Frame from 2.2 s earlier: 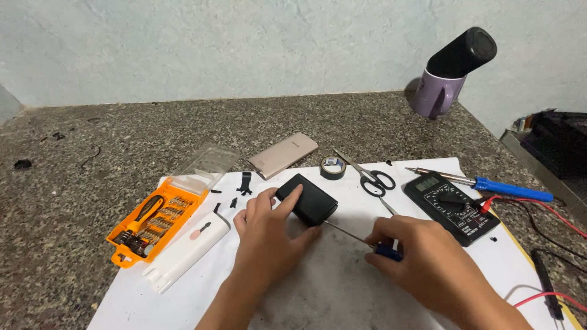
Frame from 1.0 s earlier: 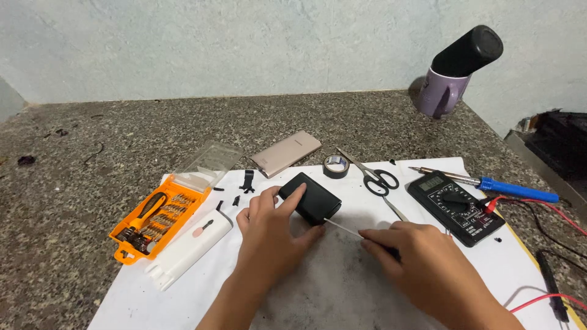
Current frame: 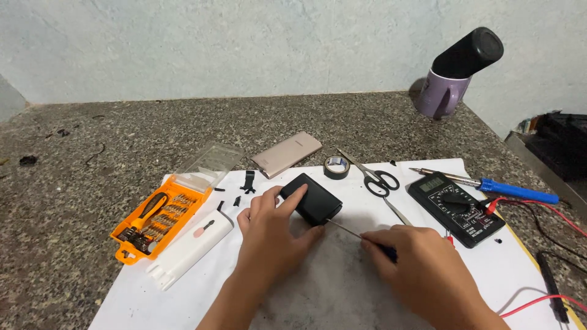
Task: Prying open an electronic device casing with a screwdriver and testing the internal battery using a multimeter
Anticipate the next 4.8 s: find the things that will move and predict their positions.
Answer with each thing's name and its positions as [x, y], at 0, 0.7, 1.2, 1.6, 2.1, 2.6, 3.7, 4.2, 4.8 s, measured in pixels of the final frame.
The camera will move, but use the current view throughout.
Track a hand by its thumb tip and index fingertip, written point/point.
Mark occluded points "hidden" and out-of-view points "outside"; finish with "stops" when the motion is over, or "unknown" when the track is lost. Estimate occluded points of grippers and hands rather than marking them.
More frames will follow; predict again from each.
black power bank body with battery: [313, 199] [314, 200] [314, 200] [313, 199] [315, 201] [311, 194] [351, 215] [362, 216] [347, 221]
black plastic casing cover: [313, 196] [314, 197] [314, 197] [313, 196] [316, 196] [311, 186] [345, 212] [355, 213] [342, 219]
blue-handled screwdriver: [380, 246] [381, 246] [380, 246] [376, 248] [374, 249] [406, 226] [385, 236] [391, 245] [391, 234]
left hand: [321, 231]/[304, 188] [322, 231]/[306, 188] [323, 232]/[306, 189] [323, 231]/[305, 186] [321, 228]/[300, 178] [313, 208]/[289, 169] [349, 236]/[340, 186] [351, 234]/[354, 186] [337, 252]/[343, 189]
right hand: [369, 248]/[360, 242] [366, 247]/[360, 244] [368, 247]/[361, 241] [365, 247]/[356, 247] [360, 249]/[359, 253] [376, 225]/[393, 239] [354, 224]/[355, 186] [358, 225]/[354, 219] [352, 236]/[348, 201]

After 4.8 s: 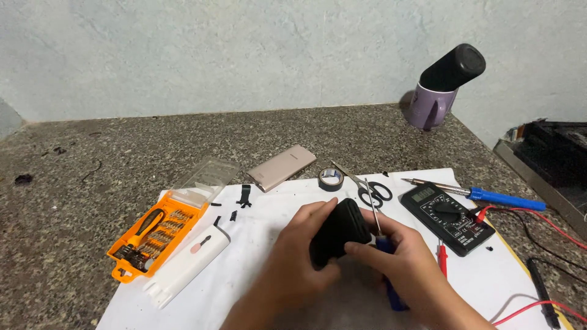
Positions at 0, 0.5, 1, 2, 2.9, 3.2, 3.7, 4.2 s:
black power bank body with battery: [341, 233] [345, 239] [348, 228] [342, 250] [306, 224] [301, 218] [311, 213] [322, 196]
black plastic casing cover: [337, 231] [343, 236] [350, 227] [346, 250] [307, 220] [302, 215] [312, 210] [323, 193]
blue-handled screwdriver: [384, 245] [380, 246] [378, 244] [377, 247] [377, 249] [374, 250] [375, 244] [377, 232]
left hand: [332, 264]/[337, 202] [329, 262]/[346, 211] [344, 250]/[319, 197] [343, 292]/[356, 222] [321, 245]/[301, 202] [310, 247]/[292, 196] [319, 240]/[301, 193] [332, 221]/[317, 184]
right hand: [347, 248]/[343, 213] [333, 261]/[353, 230] [344, 262]/[354, 212] [342, 294]/[333, 227] [371, 252]/[353, 242] [362, 252]/[345, 242] [369, 244]/[352, 232] [372, 236]/[368, 239]

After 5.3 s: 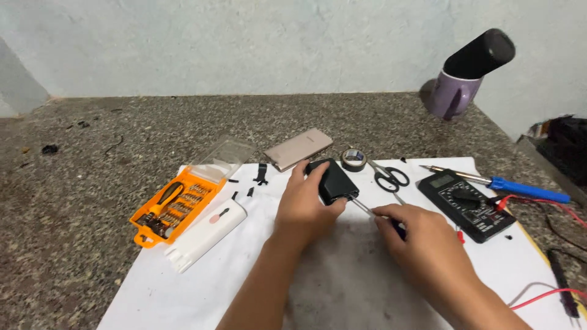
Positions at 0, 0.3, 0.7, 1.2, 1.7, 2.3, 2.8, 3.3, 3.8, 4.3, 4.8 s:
black power bank body with battery: [334, 182] [336, 182] [335, 177] [335, 179] [335, 183] [338, 183] [348, 191] [349, 194] [355, 205] [336, 201] [333, 185]
black plastic casing cover: [335, 180] [336, 179] [335, 173] [334, 175] [335, 180] [337, 179] [348, 187] [350, 190] [356, 198] [335, 194] [332, 181]
blue-handled screwdriver: [391, 222] [390, 217] [382, 210] [401, 217] [406, 215] [396, 217] [372, 215] [380, 219] [387, 216] [395, 215] [402, 212]
left hand: [343, 200]/[326, 164] [344, 196]/[323, 165] [341, 194]/[318, 154] [340, 194]/[322, 158] [341, 198]/[323, 159] [344, 202]/[328, 160] [355, 208]/[336, 163] [355, 216]/[339, 165] [359, 228]/[357, 171] [359, 222]/[339, 178] [336, 193]/[322, 170]
right hand: [378, 223]/[371, 214] [387, 224]/[377, 209] [387, 212]/[367, 213] [394, 216]/[381, 208] [398, 216]/[390, 207] [397, 223]/[392, 237] [376, 225]/[370, 225] [371, 223]/[371, 227] [379, 221]/[371, 214] [389, 221]/[381, 211] [397, 218]/[392, 210]

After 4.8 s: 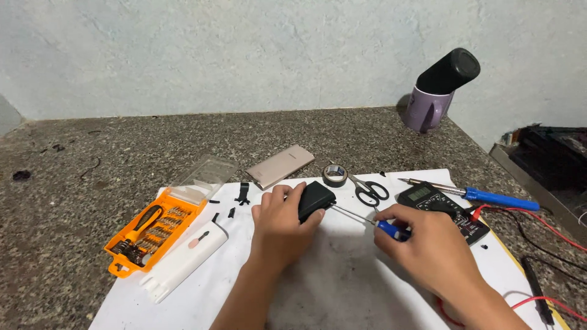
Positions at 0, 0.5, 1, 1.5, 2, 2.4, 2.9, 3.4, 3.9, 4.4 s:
black power bank body with battery: [316, 202] [313, 200] [313, 202] [332, 218] [334, 214] [335, 207] [337, 221] [354, 269] stops
black plastic casing cover: [315, 197] [311, 196] [310, 198] [332, 212] [330, 206] [327, 199] [334, 211] [320, 186] [323, 194] [313, 217]
blue-handled screwdriver: [383, 226] [378, 223] [376, 226] [370, 233] [379, 231] [380, 227] [372, 235] [363, 234] [367, 234] [380, 223]
left hand: [319, 210]/[305, 186] [319, 204]/[309, 185] [323, 216]/[306, 179] [342, 226]/[325, 190] [336, 216]/[322, 189] [324, 204]/[311, 181] [332, 221]/[325, 187] [321, 202]/[324, 184] [307, 190]/[319, 185] [278, 185]/[278, 166]
right hand: [378, 233]/[374, 225] [372, 231]/[369, 217] [369, 229]/[362, 226] [356, 236]/[350, 236] [369, 235]/[362, 232] [369, 230]/[363, 228] [361, 240]/[357, 233] [353, 236]/[350, 231] [354, 235]/[351, 230] [368, 222]/[365, 221]

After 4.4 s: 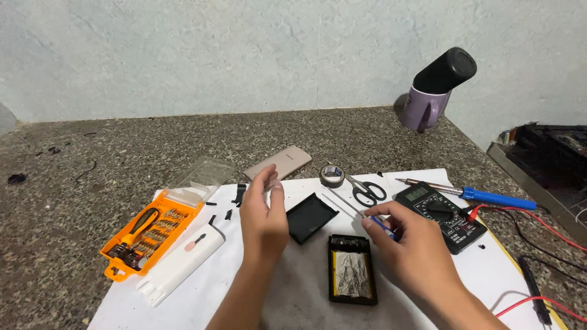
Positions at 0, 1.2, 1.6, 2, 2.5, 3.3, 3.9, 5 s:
black power bank body with battery: [352, 270] [352, 270] [352, 270] [352, 270] [352, 270] [352, 270] [361, 224] [351, 210]
black plastic casing cover: [310, 217] [312, 219] [310, 223] [298, 214] [289, 212] [285, 210] hidden [272, 217]
blue-handled screwdriver: [377, 223] [377, 217] [374, 218] [375, 222] [372, 239] [387, 224] hidden hidden
left hand: [275, 186]/[274, 167] [291, 213]/[296, 200] [300, 205]/[294, 211] [308, 222]/[304, 201] [295, 218]/[295, 203] [292, 208]/[295, 204] [311, 199]/[316, 191] [339, 222]/[339, 207]
right hand: [365, 222]/[362, 221] [377, 226]/[372, 205] [375, 231]/[372, 205] [373, 234]/[371, 208] [396, 217]/[386, 192] [378, 235]/[368, 205] [359, 262]/[360, 183] [362, 225]/[351, 211]

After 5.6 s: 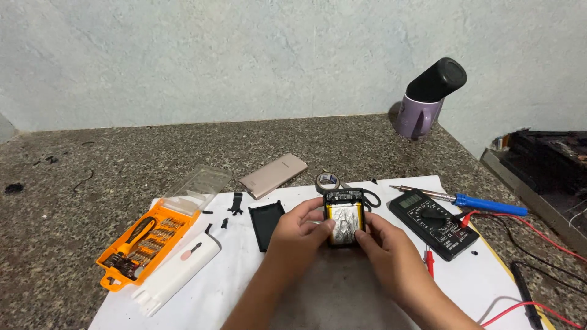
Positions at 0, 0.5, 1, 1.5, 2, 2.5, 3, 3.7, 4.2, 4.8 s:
black power bank body with battery: [345, 218] [345, 235] [345, 227] [344, 228] [348, 236] stops
blue-handled screwdriver: hidden hidden hidden hidden [385, 232] [382, 220] [354, 224] [226, 238] [222, 252] [217, 270]
red multimeter probe: [429, 262] [429, 262] [429, 262] [429, 262] hidden hidden hidden hidden [432, 295] [350, 301]
left hand: [331, 222]/[328, 201] [337, 226]/[339, 194] [331, 215]/[337, 193] [327, 212]/[329, 199] [328, 218]/[323, 200] [352, 230]/[350, 236] [362, 239]/[360, 247] [243, 252]/[207, 260] [255, 240]/[238, 253] [341, 315]/[358, 242]
right hand: [356, 233]/[345, 218] [355, 239]/[328, 222] [356, 230]/[342, 205] [362, 237]/[357, 212] [375, 232]/[374, 215] [382, 230]/[381, 200] [361, 229]/[364, 200] [369, 234]/[362, 211] [396, 260]/[432, 267] [344, 276]/[357, 261]

